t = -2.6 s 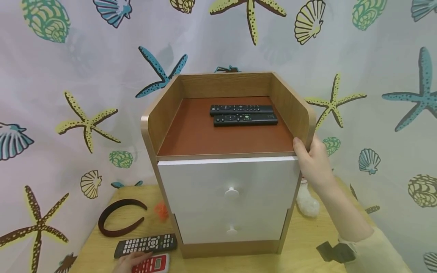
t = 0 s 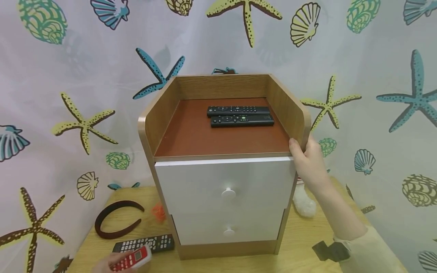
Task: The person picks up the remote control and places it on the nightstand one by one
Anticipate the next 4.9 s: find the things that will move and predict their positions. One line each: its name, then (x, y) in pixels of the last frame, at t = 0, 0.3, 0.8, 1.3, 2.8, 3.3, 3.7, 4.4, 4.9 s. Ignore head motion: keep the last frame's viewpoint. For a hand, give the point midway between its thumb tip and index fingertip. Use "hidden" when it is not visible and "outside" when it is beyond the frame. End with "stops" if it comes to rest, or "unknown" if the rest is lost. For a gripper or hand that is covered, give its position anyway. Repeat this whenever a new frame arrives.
red and white remote control: (128, 261) (127, 259) (129, 256) (135, 253) (178, 207) (193, 154) (208, 124) (213, 119) (212, 125)
left hand: (132, 246) (132, 243) (134, 240) (142, 235) (189, 198) (201, 154) (208, 126) (214, 121) (211, 126)

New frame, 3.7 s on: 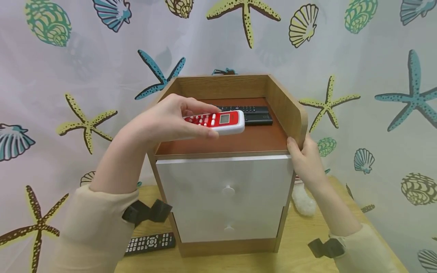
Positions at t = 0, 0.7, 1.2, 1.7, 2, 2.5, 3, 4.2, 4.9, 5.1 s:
left hand: (208, 125) (214, 120) (211, 125) (209, 126) (209, 125) (208, 123) (209, 116) (165, 147) (111, 180) (111, 186)

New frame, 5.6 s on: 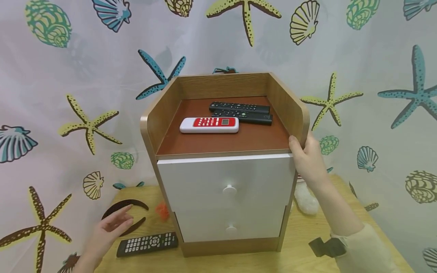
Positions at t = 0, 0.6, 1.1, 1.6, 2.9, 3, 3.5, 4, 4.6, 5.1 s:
black remote with white and colored buttons: (147, 244) (147, 244) (147, 244) (151, 238) (151, 241) (150, 241) (150, 245) (145, 249) (132, 246) (124, 237)
left hand: (130, 204) (146, 216) (155, 218) (157, 223) (159, 234) (158, 234) (157, 237) (149, 236) (133, 232) (122, 224)

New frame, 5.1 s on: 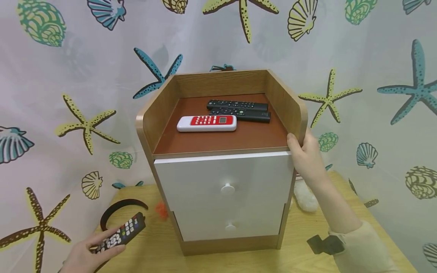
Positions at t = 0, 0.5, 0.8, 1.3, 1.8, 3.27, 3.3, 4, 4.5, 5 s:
black remote with white and colored buttons: (114, 240) (113, 229) (126, 221) (185, 173) (208, 132) (211, 128) (211, 128) (211, 125) (209, 126) (207, 127)
left hand: (121, 224) (125, 211) (139, 205) (193, 169) (208, 134) (213, 128) (214, 128) (214, 126) (211, 123) (205, 117)

